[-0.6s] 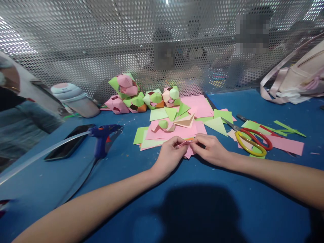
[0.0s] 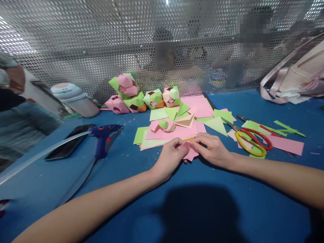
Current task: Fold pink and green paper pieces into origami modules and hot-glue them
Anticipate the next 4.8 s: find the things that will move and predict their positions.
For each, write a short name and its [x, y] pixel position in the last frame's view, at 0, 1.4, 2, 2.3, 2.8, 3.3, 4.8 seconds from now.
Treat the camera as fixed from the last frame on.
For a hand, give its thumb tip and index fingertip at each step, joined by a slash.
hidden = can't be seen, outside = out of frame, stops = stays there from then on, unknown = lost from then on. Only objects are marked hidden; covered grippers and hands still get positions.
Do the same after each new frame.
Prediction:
pink folded paper star: [191, 152] [191, 152] [189, 150] [190, 150] [187, 146] [190, 149] [191, 151]
left hand: [190, 147]/[186, 149] [188, 149]/[188, 149] [191, 145]/[185, 147] [190, 145]/[184, 148] [188, 142]/[181, 145] [190, 144]/[185, 148] [190, 146]/[190, 148]

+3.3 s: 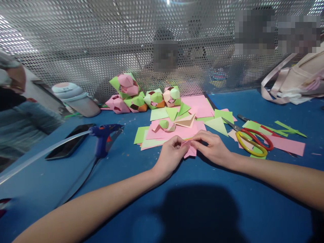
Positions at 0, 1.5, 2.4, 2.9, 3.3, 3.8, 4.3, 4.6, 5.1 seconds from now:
pink folded paper star: [190, 149] [192, 151] [191, 148] [191, 150] [190, 149] [194, 153] [194, 155] [192, 154] [190, 187]
left hand: [191, 144]/[186, 147] [191, 145]/[191, 147] [188, 146]/[187, 146] [190, 145]/[189, 146] [189, 147]/[188, 148] [191, 150]/[191, 152] [190, 152]/[193, 153] [190, 152]/[191, 151] [183, 183]/[187, 184]
right hand: [193, 142]/[191, 144] [192, 144]/[195, 148] [196, 137]/[197, 147] [193, 144]/[197, 151] [191, 146]/[192, 147] [191, 147]/[191, 149] [192, 147]/[191, 150] [193, 146]/[191, 147] [156, 138]/[154, 135]

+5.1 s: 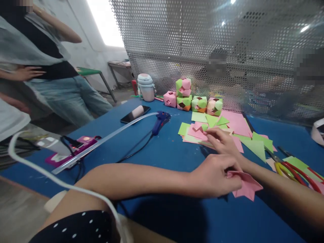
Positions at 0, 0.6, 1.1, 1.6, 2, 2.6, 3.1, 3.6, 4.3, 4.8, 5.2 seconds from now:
pink folded paper star: [246, 185] [237, 224] [228, 236] [208, 188] [198, 149] [211, 156] [210, 156] [209, 156] [187, 115] [188, 115] [183, 111]
blue hot glue gun: [161, 120] [161, 118] [178, 119] [221, 126] [244, 152] [248, 171] [248, 170] [248, 168] [233, 149] [230, 145] [228, 146]
left hand: [237, 179]/[243, 181] [228, 212]/[232, 216] [216, 221]/[220, 226] [201, 182]/[207, 186] [195, 150]/[195, 150] [207, 156]/[208, 155] [206, 157]/[208, 156] [206, 156]/[206, 156] [189, 118]/[186, 117] [188, 118]/[186, 116] [184, 114]/[183, 112]
right hand: [208, 136]/[206, 134] [152, 122]/[161, 122] [170, 122]/[171, 124] [217, 135]/[218, 135] [237, 162]/[232, 164] [239, 173]/[237, 168] [237, 173]/[236, 170] [237, 170]/[237, 170] [227, 154]/[226, 160] [223, 150]/[224, 159] [223, 150]/[221, 158]

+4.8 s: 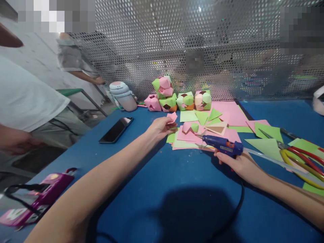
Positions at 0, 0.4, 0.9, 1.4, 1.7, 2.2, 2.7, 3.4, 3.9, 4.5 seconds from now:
pink folded paper star: [172, 118] [166, 114] [167, 122] [156, 123] [152, 116] [154, 119] [147, 123] [152, 130] [159, 141] [157, 132]
left hand: [173, 121]/[171, 119] [169, 117]/[167, 116] [169, 124]/[166, 124] [159, 126]/[156, 124] [155, 118]/[154, 116] [149, 112]/[151, 114] [143, 114]/[143, 115] [151, 128]/[149, 126] [156, 143]/[157, 141] [159, 131]/[155, 132]

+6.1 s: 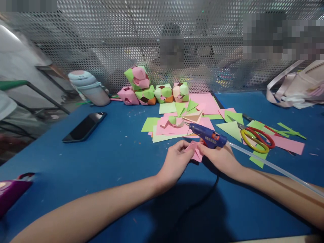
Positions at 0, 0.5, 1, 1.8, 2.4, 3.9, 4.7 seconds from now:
pink folded paper star: [195, 151] [196, 150] [195, 149] [195, 148] [186, 146] stops
blue hot glue gun: [209, 136] [210, 136] [210, 135] [209, 135] [215, 139] [206, 154] [206, 154]
left hand: [197, 147]/[195, 151] [194, 146]/[199, 144] [194, 145]/[196, 143] [194, 146]/[193, 146] [187, 141]/[183, 145] stops
right hand: [200, 143]/[201, 147] [201, 142]/[202, 146] [201, 142]/[202, 145] [200, 142]/[201, 145] [208, 146]/[208, 144] [209, 161]/[208, 159] [210, 161]/[209, 158]

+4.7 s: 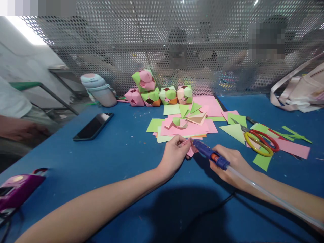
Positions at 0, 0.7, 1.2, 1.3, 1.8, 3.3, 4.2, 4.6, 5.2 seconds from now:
pink folded paper star: [191, 148] [180, 139] [184, 162] [185, 164] [196, 171] [198, 184] [202, 183] [200, 181] [197, 180]
blue hot glue gun: [210, 155] [213, 149] stops
left hand: [193, 140]/[189, 145] [183, 134]/[178, 137] [187, 157]/[181, 162] [188, 158]/[182, 162] [200, 164]/[193, 166] [193, 175]/[193, 180] [199, 175]/[196, 177] [198, 173]/[195, 175] [197, 171]/[194, 173]
right hand: [213, 162]/[213, 159] [211, 154]/[215, 155] [209, 154]/[209, 148] [214, 157]/[213, 148] [213, 173]/[213, 170] [207, 176]/[208, 180] [209, 174]/[211, 178] [208, 173]/[210, 177] [200, 177]/[202, 175]

